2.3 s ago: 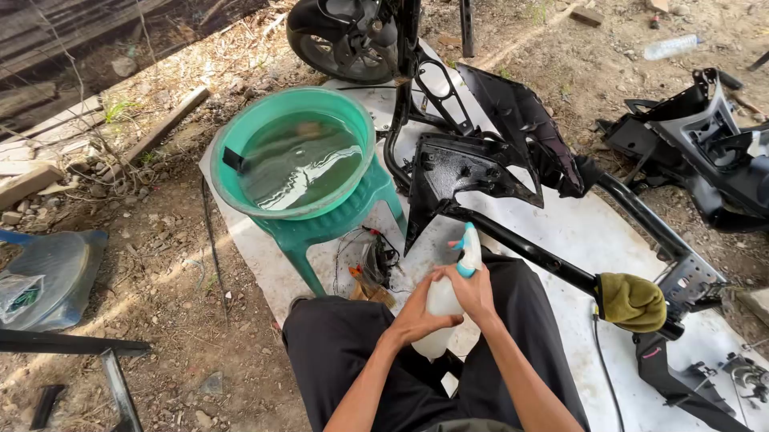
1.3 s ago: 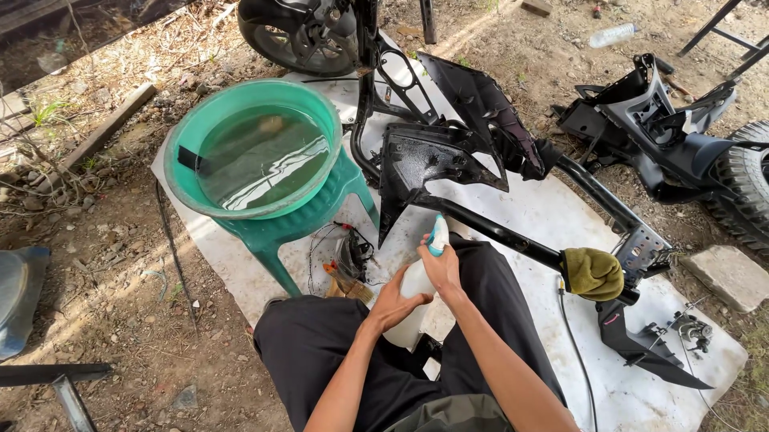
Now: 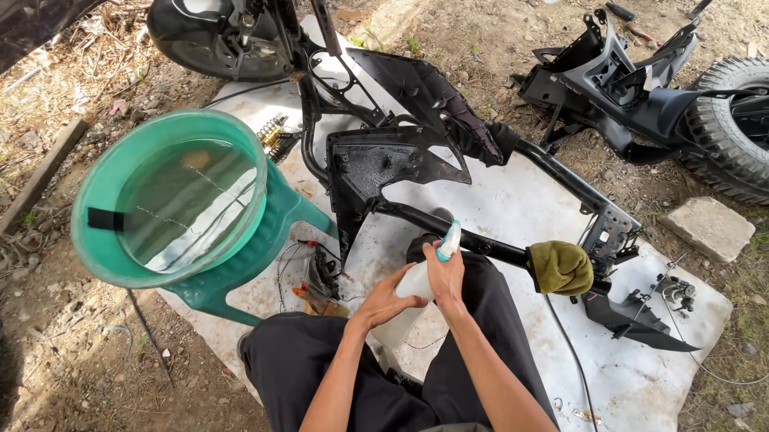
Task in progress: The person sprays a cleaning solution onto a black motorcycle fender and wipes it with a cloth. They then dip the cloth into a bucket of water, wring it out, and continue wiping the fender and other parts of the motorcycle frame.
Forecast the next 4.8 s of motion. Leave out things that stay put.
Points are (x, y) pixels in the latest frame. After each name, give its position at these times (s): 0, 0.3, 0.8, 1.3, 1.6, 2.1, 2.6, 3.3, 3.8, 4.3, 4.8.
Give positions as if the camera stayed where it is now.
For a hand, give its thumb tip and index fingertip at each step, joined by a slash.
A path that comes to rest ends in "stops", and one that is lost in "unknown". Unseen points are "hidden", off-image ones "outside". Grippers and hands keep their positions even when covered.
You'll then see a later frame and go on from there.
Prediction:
white spray bottle with teal nozzle: (417, 282) (421, 270) (421, 261) (418, 264) (403, 285) (370, 315) (368, 306) (385, 300) (413, 276) (423, 264) (428, 269)
left hand: (423, 306)/(413, 262) (429, 291)/(418, 247) (433, 288)/(416, 239) (430, 292)/(412, 241) (416, 313)/(392, 264) (382, 336)/(358, 301) (384, 329)/(358, 288) (400, 326)/(378, 279) (430, 302)/(402, 260) (439, 293)/(415, 246) (443, 293)/(417, 250)
right hand: (427, 246)/(436, 246) (428, 229)/(437, 230) (429, 225)/(434, 226) (421, 228)/(428, 224) (403, 251)/(408, 245) (363, 283)/(368, 277) (365, 277)/(368, 270) (383, 269)/(388, 256) (422, 231)/(427, 224) (439, 226)/(443, 224) (440, 222)/(446, 218)

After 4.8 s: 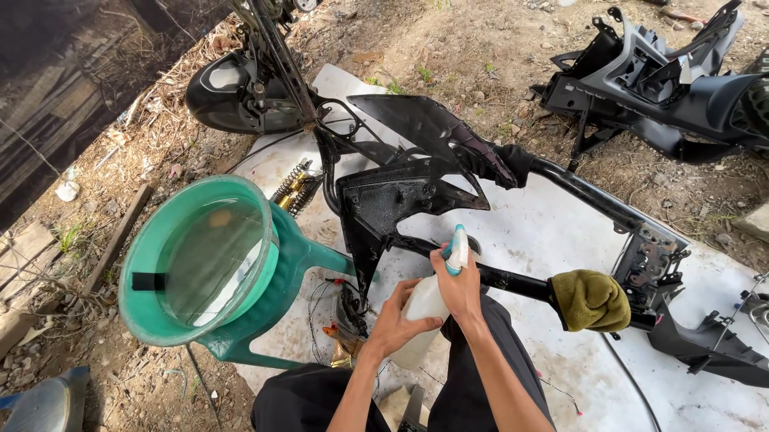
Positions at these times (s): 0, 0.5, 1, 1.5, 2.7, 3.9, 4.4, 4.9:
white spray bottle with teal nozzle: (428, 301) (424, 304) (397, 326) (397, 341) (395, 335) (396, 342) (399, 316) (391, 290)
left hand: (441, 326)/(420, 281) (439, 332)/(415, 285) (413, 351)/(388, 307) (411, 365)/(387, 325) (416, 360)/(383, 315) (410, 366)/(384, 326) (388, 352)/(375, 324) (404, 353)/(385, 328)
right hand: (435, 253)/(443, 247) (435, 262)/(439, 260) (391, 290)/(397, 275) (385, 302)/(387, 293) (389, 300)/(386, 296) (386, 308)/(396, 293) (385, 291)/(399, 275) (383, 284)/(397, 265)

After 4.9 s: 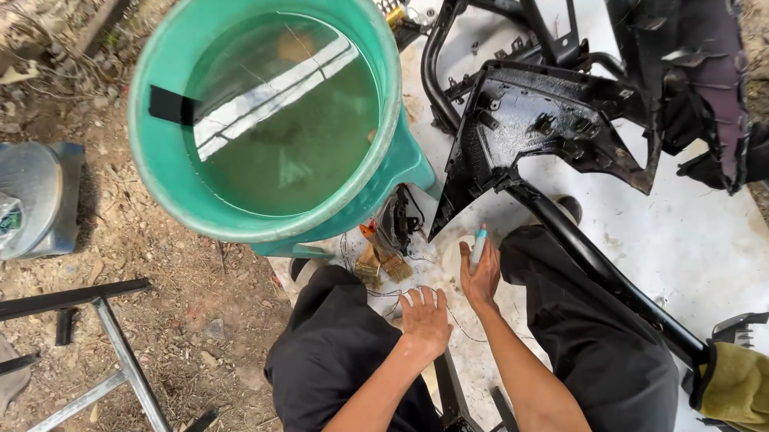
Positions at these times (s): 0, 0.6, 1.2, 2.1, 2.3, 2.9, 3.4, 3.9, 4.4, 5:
white spray bottle with teal nozzle: (460, 250) (463, 250) (481, 263) stops
olive-yellow cloth: (735, 384) (735, 384) (735, 384) (735, 384) (735, 384) (719, 363) (749, 349) outside (591, 202) (543, 179)
black motorcycle fender panel: (541, 118) (541, 118) (541, 118) (541, 118) (541, 118) (541, 118) (541, 118) (541, 118) (541, 118) (557, 124)
left hand: (451, 328)/(437, 289) (446, 329)/(435, 291) (440, 314)/(429, 278) (517, 333)/(518, 297) (568, 356)/(580, 313) (677, 356)/(709, 328) (742, 356)/outside (620, 255)/(650, 218) (468, 243)/(469, 204) (478, 212)/(465, 180)
right hand: (461, 244)/(484, 226) (454, 268)/(480, 241) (458, 269)/(487, 251) (575, 352)/(581, 315) (658, 374)/(681, 342) (705, 384)/(728, 361) (746, 372)/(754, 349) outside (593, 209)/(608, 183) (547, 186)/(557, 168)

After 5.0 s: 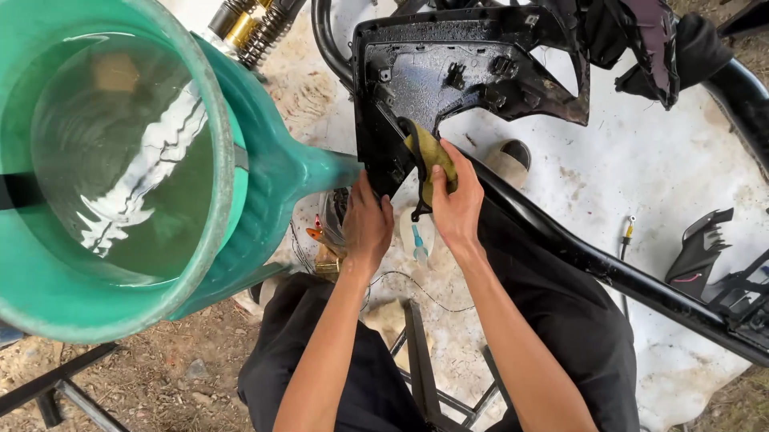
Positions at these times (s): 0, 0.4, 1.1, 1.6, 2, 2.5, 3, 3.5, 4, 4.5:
olive-yellow cloth: (431, 158) (430, 163) (421, 128) (418, 142) (444, 137) (404, 135) (403, 142) (410, 131) (429, 140) (411, 159)
black motorcycle fender panel: (447, 74) (446, 73) (448, 75) (447, 108) (457, 99) (452, 93) (452, 94) stops
left hand: (387, 200)/(363, 169) (386, 194)/(357, 167) (393, 199)/(356, 164) (384, 178)/(357, 147) (368, 186)/(364, 141) (385, 226)/(359, 193) (380, 221)/(357, 191) (382, 224)/(358, 193) stops
right hand: (438, 164)/(445, 140) (437, 167)/(443, 148) (434, 142)/(434, 121) (420, 149)/(433, 147) (454, 146)/(465, 131) (408, 171)/(398, 140) (398, 180)/(385, 150) (400, 164)/(387, 127) (442, 155)/(431, 146) (423, 165)/(417, 142)

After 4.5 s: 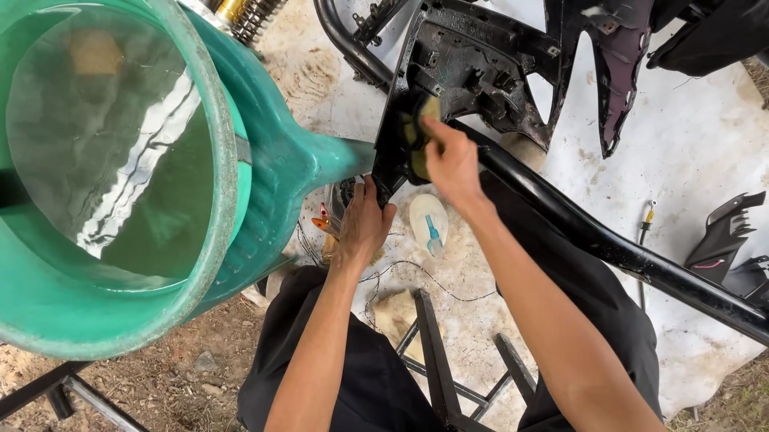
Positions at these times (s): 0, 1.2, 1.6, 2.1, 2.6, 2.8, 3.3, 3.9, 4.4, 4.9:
olive-yellow cloth: (422, 134) (447, 126) (429, 134) (414, 137) (420, 125) (480, 113) outside outside outside outside
black motorcycle fender panel: (469, 67) (473, 65) (465, 77) (439, 57) (431, 6) outside outside outside outside outside
left hand: (391, 206)/(365, 174) (394, 204)/(372, 173) (391, 203)/(373, 176) (366, 217)/(350, 185) (359, 230)/(327, 194) (384, 231)/(353, 186) (563, 313)/(564, 269) (621, 307)/(630, 258) (615, 288)/(620, 245) (619, 272)/(623, 230)
right hand: (434, 141)/(427, 115) (487, 111)/(481, 94) (444, 142)/(434, 122) (427, 136)/(420, 113) (439, 116)/(428, 80) (505, 119)/(500, 78) outside outside outside outside

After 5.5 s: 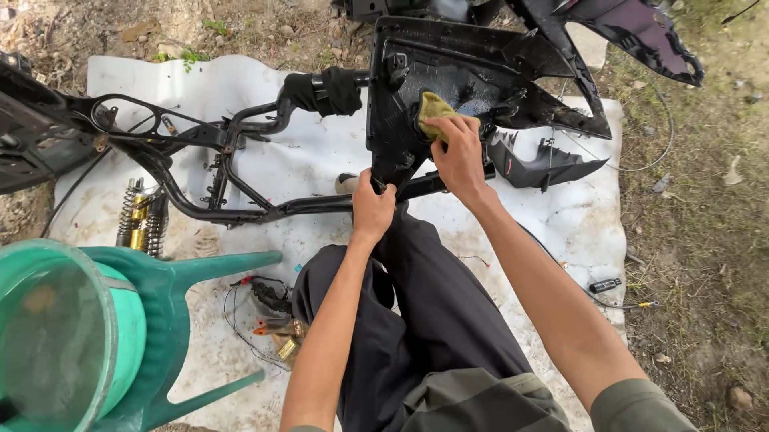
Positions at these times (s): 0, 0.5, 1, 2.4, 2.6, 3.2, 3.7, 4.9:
olive-yellow cloth: (441, 118) (498, 82) (559, 108) (446, 140) (434, 156) (422, 167) (430, 148) (422, 175)
black motorcycle fender panel: (463, 84) (455, 96) (457, 82) (446, 112) (435, 121) (415, 120) (418, 119) (424, 111)
left hand: (390, 186)/(378, 170) (391, 188)/(382, 176) (402, 181)/(393, 171) (430, 236)/(410, 224) (433, 236)/(413, 228) (378, 155)/(351, 133) (364, 149)/(360, 142) (366, 146)/(364, 141)
right hand: (437, 142)/(428, 121) (515, 100)/(513, 76) (576, 122)/(577, 96) (443, 162)/(433, 147) (431, 183)/(422, 169) (425, 196)/(413, 184) (431, 161)/(421, 152) (423, 205)/(407, 177)

